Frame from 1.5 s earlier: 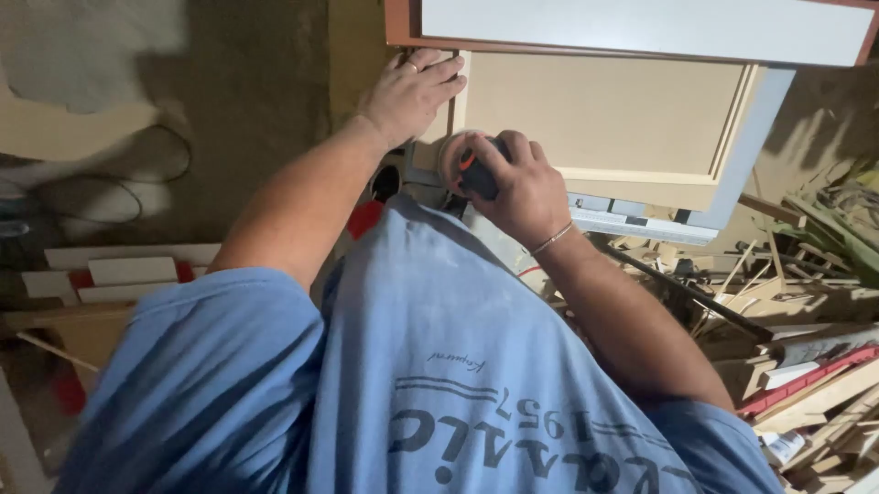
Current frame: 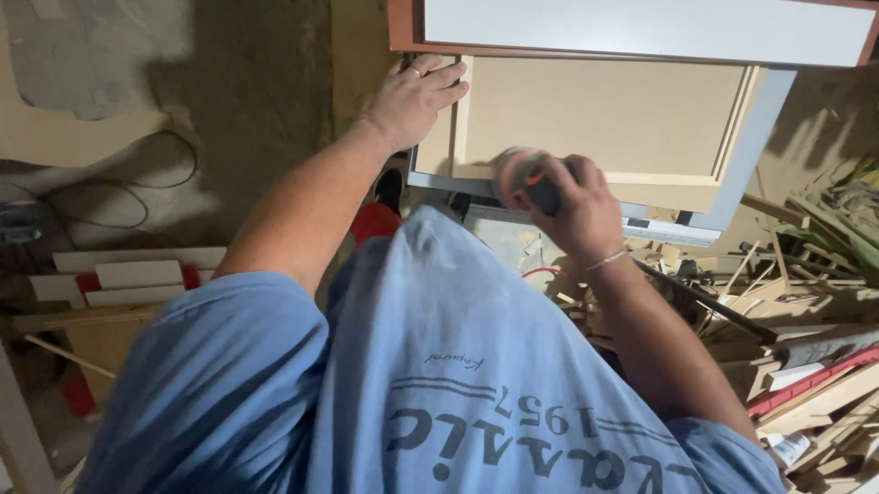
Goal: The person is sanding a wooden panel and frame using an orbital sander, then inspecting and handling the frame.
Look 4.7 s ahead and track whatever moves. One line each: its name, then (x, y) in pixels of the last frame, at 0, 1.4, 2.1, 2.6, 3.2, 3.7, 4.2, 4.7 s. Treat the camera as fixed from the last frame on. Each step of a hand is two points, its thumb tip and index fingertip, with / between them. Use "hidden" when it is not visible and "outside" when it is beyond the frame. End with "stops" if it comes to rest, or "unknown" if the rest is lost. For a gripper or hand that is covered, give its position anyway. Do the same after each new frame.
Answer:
orange and black orbital sander: (533, 184) (649, 179) (757, 193) (771, 189) (819, 130) (781, 186) (701, 194) (615, 192)
light wooden rectangular frame: (604, 74) (651, 70) (720, 56) (741, 48) (742, 57) (731, 61) (709, 77) (689, 75)
left hand: (430, 96)/(466, 86) (478, 156)/(473, 85) (547, 185)/(562, 137) (619, 209)/(632, 162) (616, 209)/(635, 167) (613, 207)/(626, 166) (597, 180)/(627, 135) (494, 156)/(505, 137)
right hand: (525, 205)/(538, 164) (635, 195)/(682, 151) (742, 208)/(791, 171) (750, 200)/(791, 170) (810, 139)/(867, 97) (768, 204)/(811, 165) (682, 214)/(719, 169) (608, 215)/(638, 163)

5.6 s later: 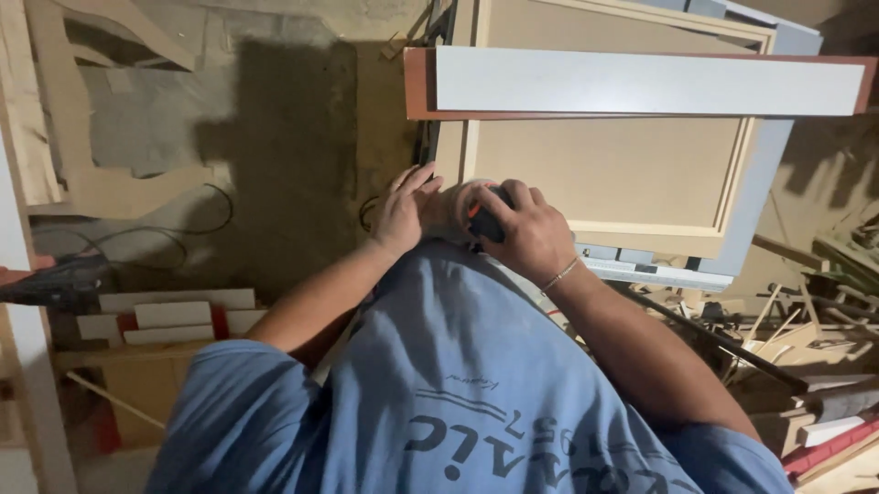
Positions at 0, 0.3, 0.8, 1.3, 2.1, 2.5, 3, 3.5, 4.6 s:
orange and black orbital sander: (481, 213) (507, 200) (715, 250) (835, 254) (825, 235) (824, 237) (809, 231) (811, 235) (813, 238)
light wooden rectangular frame: (610, 123) (618, 122) (647, 131) (688, 126) (683, 113) (685, 113) (665, 117) (687, 122) (667, 120)
left hand: (436, 198)/(441, 182) (425, 205)/(430, 190) (488, 217)/(489, 194) (536, 229)/(528, 225) (509, 212)/(505, 196) (513, 221)/(511, 195) (504, 212)/(500, 195) (520, 219)/(522, 197) (548, 217)/(545, 205)
right hand: (487, 242)/(476, 191) (506, 221)/(510, 169) (693, 258)/(749, 219) (816, 256)/(873, 241) (801, 241)/(848, 215) (796, 243)/(841, 218) (784, 240)/(827, 207) (783, 242)/(834, 211) (800, 236)/(849, 214)

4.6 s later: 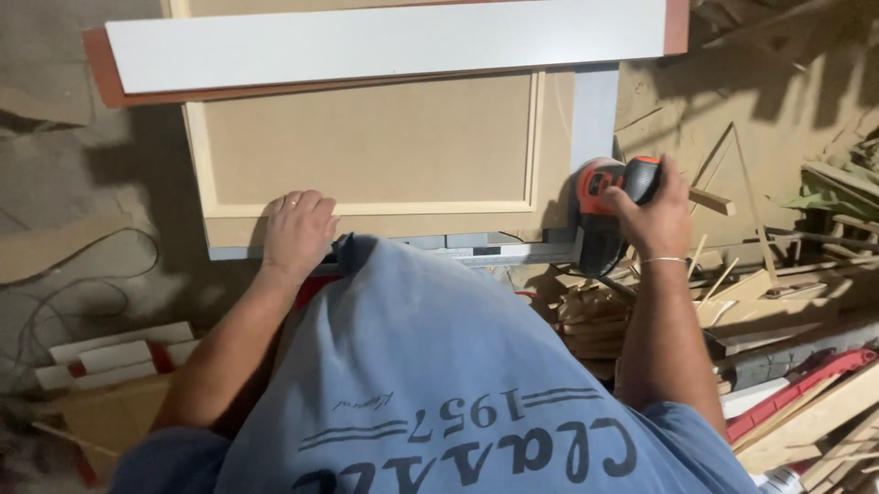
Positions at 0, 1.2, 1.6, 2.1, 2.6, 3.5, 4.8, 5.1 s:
orange and black orbital sander: (611, 195) (592, 222) stops
light wooden rectangular frame: (364, 96) (382, 107) (368, 115) (298, 71) outside (354, 111) (371, 125) (380, 121)
stacked white and reddish-brown boards: (391, 41) (432, 46) (450, 24) outside outside (673, 276) (381, 1) (389, 10)
left hand: (336, 219)/(328, 207) (362, 201)/(368, 229) (332, 206)/(328, 223) (176, 110)/(198, 112) outside outside (338, 245)/(344, 229) (340, 245)/(343, 235)
right hand: (609, 193)/(663, 157) (419, 88)/(370, 7) (420, 78)/outside outside (788, 223)/outside (619, 387)/(774, 401) (388, 53)/outside (391, 64)/outside

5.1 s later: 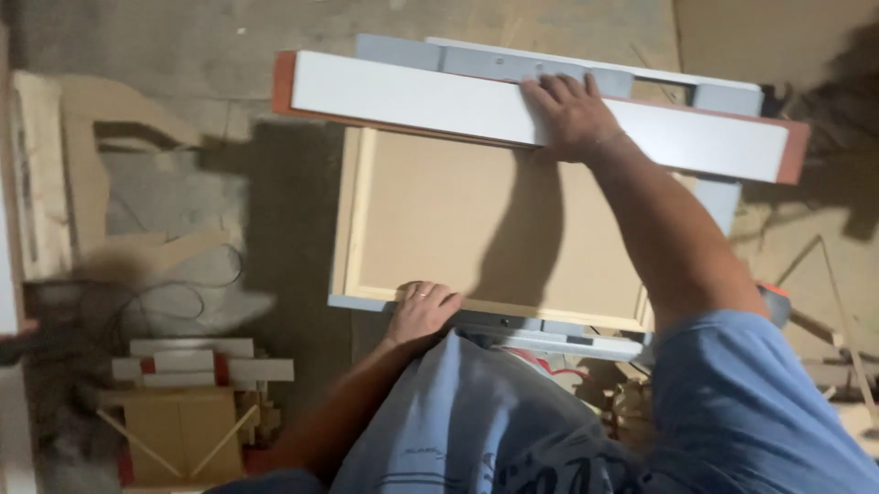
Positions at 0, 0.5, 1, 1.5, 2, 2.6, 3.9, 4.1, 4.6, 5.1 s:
orange and black orbital sander: (772, 307) (738, 320) (742, 334) (714, 368) (640, 338) (633, 323) (630, 329) (593, 326) (607, 331) (656, 329)
light wooden rectangular frame: (511, 206) (506, 203) (511, 205) (499, 203) (485, 194) (482, 194) (485, 196) stops
stacked white and reddish-brown boards: (538, 117) (506, 110) stops
left hand: (453, 309)/(456, 300) (461, 307)/(456, 306) (462, 309)/(462, 300) (461, 311)/(457, 290) (510, 323)/(524, 282) (513, 318)/(526, 283) (511, 327)/(524, 272) (510, 328)/(521, 273) (510, 329)/(524, 277) (510, 327)/(530, 281)
right hand: (532, 160)/(525, 81) (746, 338)/(796, 301) (732, 314)/(785, 289) (713, 364)/(765, 340) (641, 341)/(688, 309) (629, 333)/(676, 295) (625, 330)/(679, 298) (580, 331)/(628, 291) (591, 332)/(647, 304) (652, 329)/(717, 302)

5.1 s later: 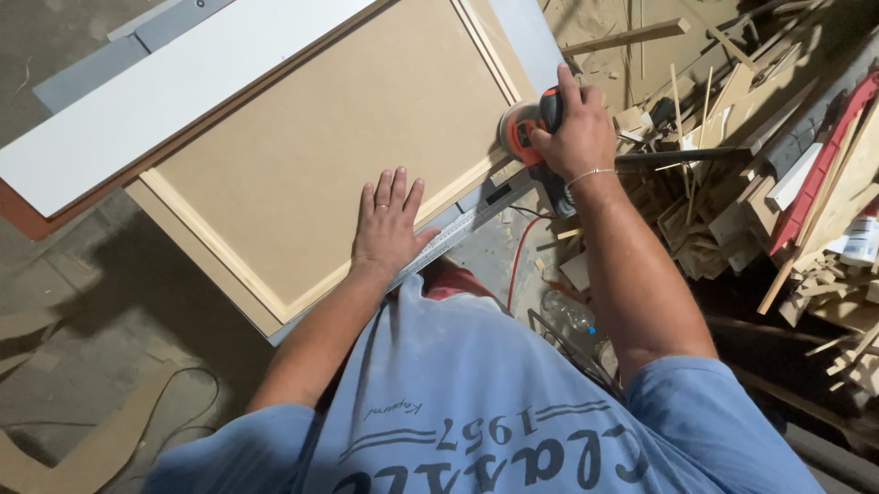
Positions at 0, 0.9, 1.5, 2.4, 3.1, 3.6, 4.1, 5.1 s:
orange and black orbital sander: (533, 130) (532, 123) (519, 142) (502, 162) (546, 119) (532, 106) (536, 124) (487, 171)
light wooden rectangular frame: (324, 137) (326, 134) (327, 135) (342, 131) stops
right hand: (537, 133)/(565, 66) (532, 130)/(559, 59) (524, 153)/(545, 81) (498, 177)/(525, 119) (549, 127)/(583, 60) (533, 116)/(560, 44) (540, 138)/(565, 68) (480, 186)/(502, 126)

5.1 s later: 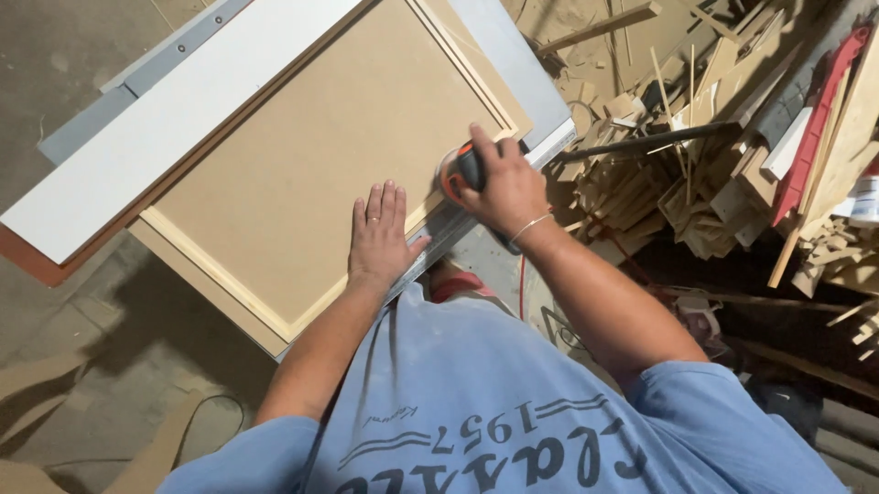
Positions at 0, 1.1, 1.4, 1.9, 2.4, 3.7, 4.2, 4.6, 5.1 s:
orange and black orbital sander: (464, 173) (524, 115) (496, 100) (501, 98) (521, 129) (491, 155) (485, 165) (438, 207) (395, 254)
left hand: (430, 240)/(401, 192) (432, 241)/(415, 193) (431, 240)/(416, 195) (424, 233)/(416, 195) (424, 232)/(416, 194) (419, 243)/(391, 199) (357, 304)/(329, 262) stops
right hand: (459, 188)/(473, 128) (527, 124)/(552, 55) (498, 109)/(515, 37) (504, 111)/(514, 42) (529, 141)/(543, 73) (487, 172)/(499, 110) (491, 181)/(498, 116) (442, 223)/(447, 163) (402, 273)/(389, 219)

